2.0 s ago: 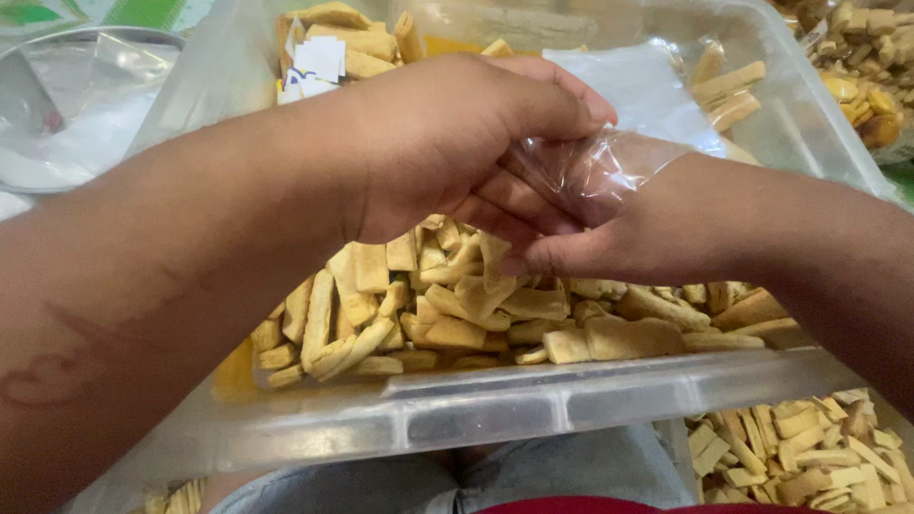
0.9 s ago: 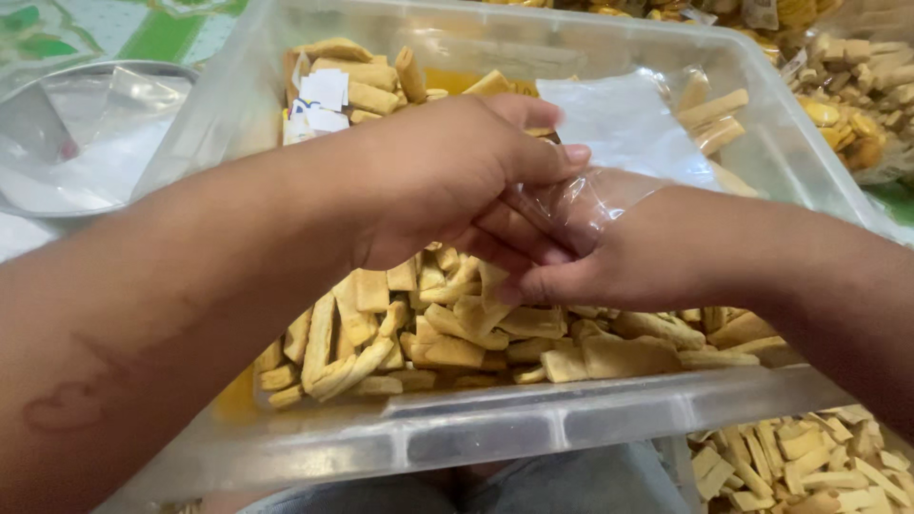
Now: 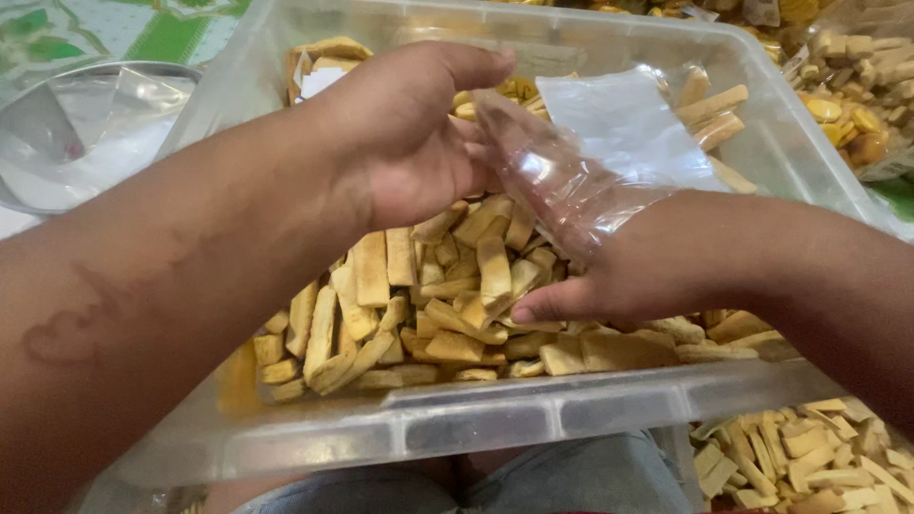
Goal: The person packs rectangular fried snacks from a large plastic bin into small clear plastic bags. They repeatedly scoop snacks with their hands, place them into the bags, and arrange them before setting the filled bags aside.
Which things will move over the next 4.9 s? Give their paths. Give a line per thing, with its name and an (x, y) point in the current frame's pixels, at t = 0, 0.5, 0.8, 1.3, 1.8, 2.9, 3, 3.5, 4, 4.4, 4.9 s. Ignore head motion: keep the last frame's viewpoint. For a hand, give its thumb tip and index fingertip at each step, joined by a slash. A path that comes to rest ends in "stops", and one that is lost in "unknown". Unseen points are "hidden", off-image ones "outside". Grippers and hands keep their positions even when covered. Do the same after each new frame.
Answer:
small clear plastic bag: (564, 178) (555, 194) (521, 208) (504, 242) (529, 266) (541, 285) (540, 293) (537, 308) (539, 296) (521, 295) (516, 295)
bunch of rectangular fried snacks: hidden hidden (478, 152) (478, 152) (467, 134) (449, 137) (451, 111) (420, 160) (440, 150) (471, 152) (456, 112)
left hand: (506, 53)/(507, 88) (509, 98)/(539, 128) (428, 131)/(444, 154) (454, 168)/(478, 173) (484, 186)/(497, 163) (524, 230)/(540, 219) (526, 233)/(535, 238) (528, 248)/(530, 249) (526, 239)/(522, 247) (515, 231)/(529, 227) (516, 242)/(550, 225)
right hand: (516, 311)/(503, 114) (481, 311)/(463, 160) (620, 318)/(516, 240) (515, 158)/(495, 136) (459, 142)/(461, 110) (484, 150)/(461, 112) (469, 139)/(460, 104) (446, 184)/(429, 163) (476, 172)/(463, 142) (502, 174)/(495, 136) (477, 116)/(457, 111)

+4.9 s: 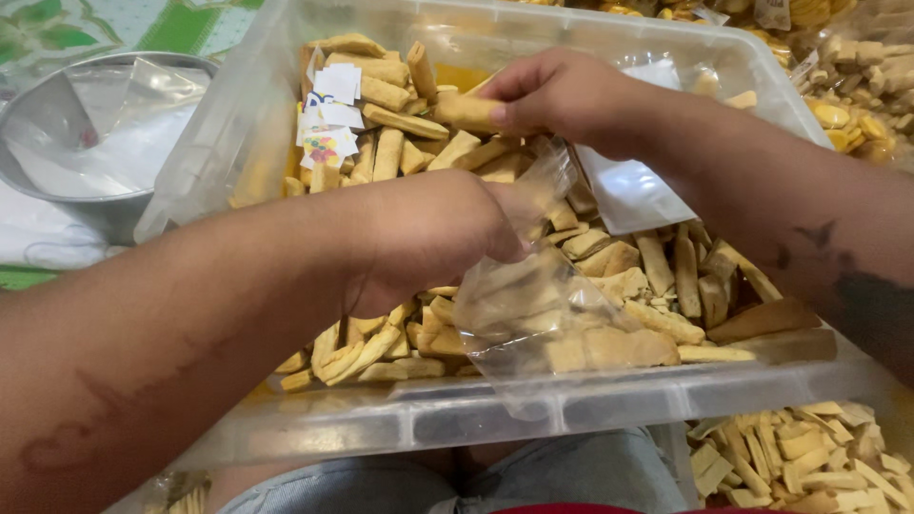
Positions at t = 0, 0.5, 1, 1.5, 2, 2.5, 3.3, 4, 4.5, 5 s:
small clear plastic bag: (526, 300) (525, 300) (525, 301) (529, 300) (526, 304) (531, 307) (528, 310) (493, 169) (461, 138) (484, 133)
bunch of rectangular fried snacks: (471, 113) (482, 142) (500, 164) (495, 148) (464, 162) (477, 163) (493, 166) (561, 68) (627, 201) (592, 145)
left hand: (528, 247)/(562, 230) (528, 248)/(537, 234) (526, 254)/(537, 254) (530, 253)/(544, 247) (535, 258)/(540, 244) (534, 267)/(546, 261) (538, 259)/(548, 251) (407, 77)/(459, 106) (360, 75)/(445, 78) (432, 95)/(449, 112)
right hand: (492, 117)/(471, 111) (504, 138)/(481, 138) (530, 156)/(493, 157) (523, 150)/(474, 128) (500, 165)/(441, 155) (507, 172)/(454, 161) (513, 187)/(460, 143) (593, 89)/(584, 57) (656, 222)/(602, 171) (601, 186)/(580, 91)

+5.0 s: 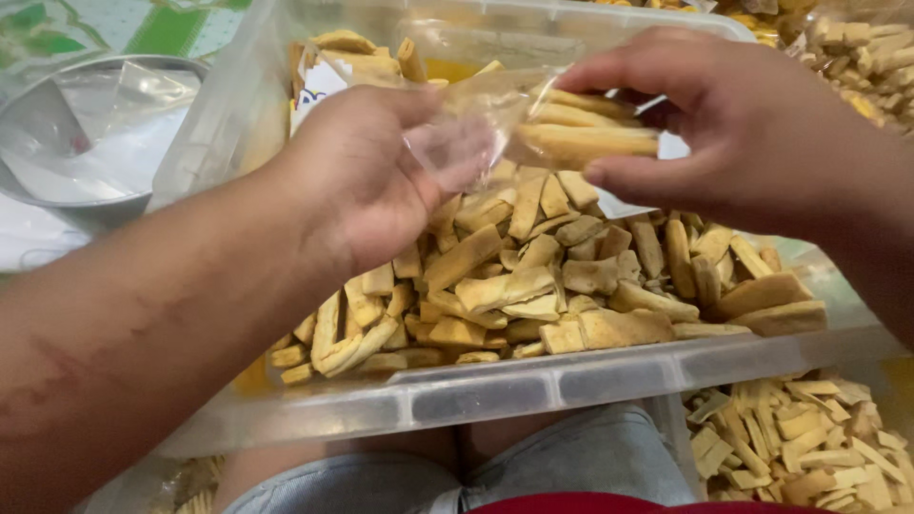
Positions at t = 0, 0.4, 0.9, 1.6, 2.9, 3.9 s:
small clear plastic bag: (478, 121) (483, 127) (488, 122) (509, 99) (499, 95) (525, 78)
bunch of rectangular fried snacks: (586, 128) (528, 153) (522, 146) (536, 112) (502, 108) (507, 100)
left hand: (425, 84)/(442, 102) (477, 109)/(479, 109) (470, 101)/(478, 109) (497, 73)/(513, 77) (480, 36)/(499, 54) (483, 69)/(503, 88)
right hand: (595, 172)/(573, 77) (542, 192)/(520, 96) (526, 194)/(515, 92) (517, 176)/(519, 82) (505, 151)/(491, 72) (562, 96)/(538, 50)

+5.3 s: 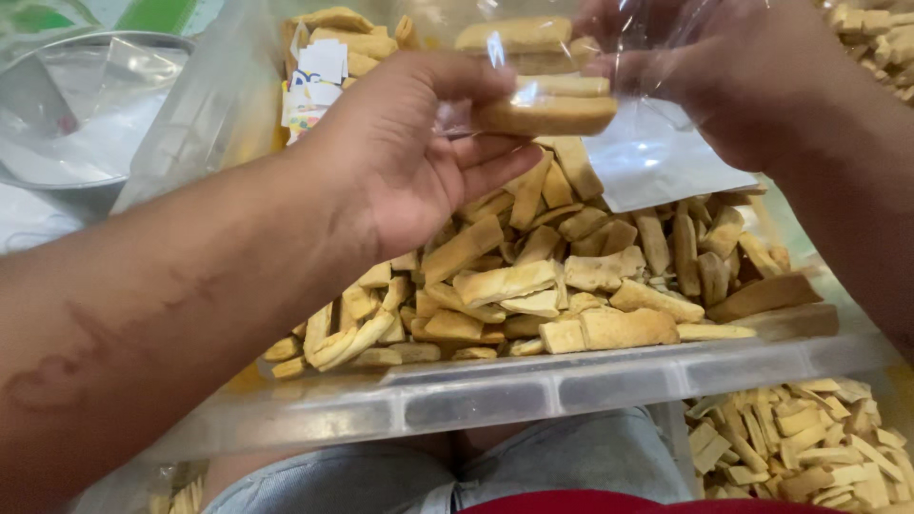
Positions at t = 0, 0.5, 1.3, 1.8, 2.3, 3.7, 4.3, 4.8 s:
small clear plastic bag: (571, 64) (555, 67) (524, 61) (545, 78) (564, 126) (493, 92) (473, 81) (531, 78)
bunch of rectangular fried snacks: (540, 86) (537, 92) (505, 98) (503, 119) (521, 166) (455, 118) (443, 100) (491, 97)
rectangular fried snack: hidden hidden hidden hidden hidden hidden (622, 21) (580, 14)
left hand: (497, 79)/(497, 82) (523, 72)/(526, 90) (496, 34)/(515, 62) (505, 51)/(518, 76) (526, 110)/(541, 119) (467, 34)/(483, 72) (426, 14)/(455, 42) (478, 6)/(502, 39)
right hand: (600, 66)/(589, 28) (601, 44)/(601, 37) (590, 116)/(569, 53) (572, 79)/(542, 37) (574, 126)/(542, 76) (615, 73)/(612, 56) (648, 33)/(640, 20) (628, 17)/(643, 1)

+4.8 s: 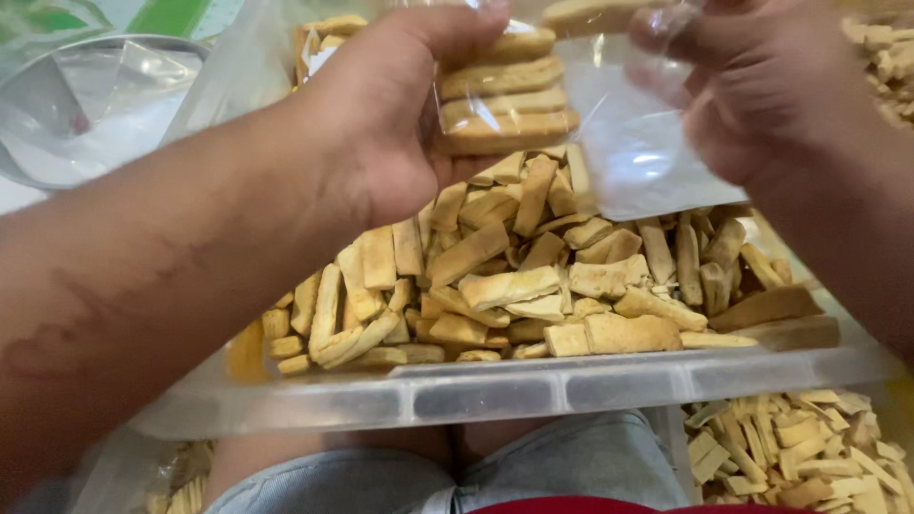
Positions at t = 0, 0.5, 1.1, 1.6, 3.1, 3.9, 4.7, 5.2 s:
small clear plastic bag: (543, 79) (539, 97) (480, 87) (472, 67) (531, 94) (543, 108) (558, 115) (555, 120)
bunch of rectangular fried snacks: (503, 97) (501, 142) (442, 118) (448, 78) (497, 130) (511, 148) (527, 148) (526, 168)
rectangular fried snack: (593, 16) (525, 72) (452, 54) hidden (489, 59) (502, 84) (510, 78) (511, 102)
rectangular fried snack: (468, 253) (468, 253) (456, 211) hidden (507, 28) (503, 50) (504, 47) (491, 57)
left hand: (493, 6)/(515, 39) (514, 41)/(542, 73) (441, 32)/(460, 52) outside/(459, 19) (464, 13)/(495, 48) (489, 32)/(515, 71) (481, 38)/(523, 86) (513, 65)/(541, 85)
right hand: (641, 20)/(656, 4) (587, 70)/(566, 56) (500, 286)/(461, 254) outside/(684, 2) (602, 54)/(581, 65) (567, 59)/(553, 33) (580, 48)/(576, 31) (569, 68)/(575, 31)

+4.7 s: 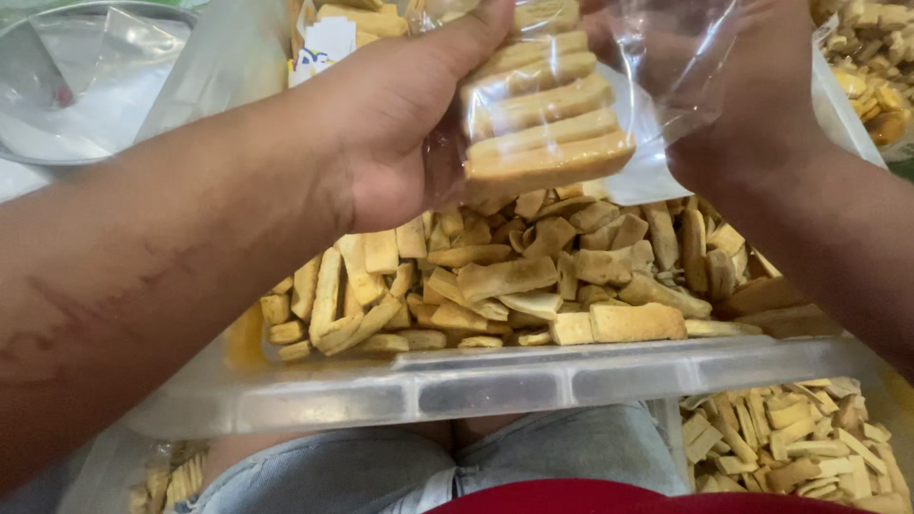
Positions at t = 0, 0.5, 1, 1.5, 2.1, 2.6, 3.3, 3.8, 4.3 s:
small clear plastic bag: (578, 93) (575, 99) (569, 102) (556, 109) (550, 106) (544, 98) (531, 119) (522, 137) (528, 136)
bunch of rectangular fried snacks: (543, 128) (543, 149) (537, 156) (527, 164) (521, 158) (508, 146) (491, 157) (480, 176) (486, 174)
rectangular fried snack: (528, 53) (529, 78) (519, 86) (510, 95) (507, 91) (501, 75) (486, 91) (485, 111) (486, 107)
rectangular fried snack: (526, 17) (511, 28) (505, 28) (499, 41) (489, 40) (480, 23) (480, 34) (485, 50) (490, 51)
left hand: (500, 8)/(540, 63) (533, 37)/(561, 61) (532, 37)/(552, 58) (518, 24)/(545, 61) (513, 37)/(527, 59) (502, 24)/(518, 54) (499, 34)/(537, 66) (510, 52)/(534, 85) (511, 49)/(533, 84)
right hand: (606, 20)/(603, 1) (593, 41)/(602, 1) (579, 60)/(598, 33) (562, 62)/(579, 53) (566, 58)/(569, 52) (573, 79)/(560, 70) (568, 153)/(540, 124) (556, 176)/(515, 131) (568, 165)/(520, 121)

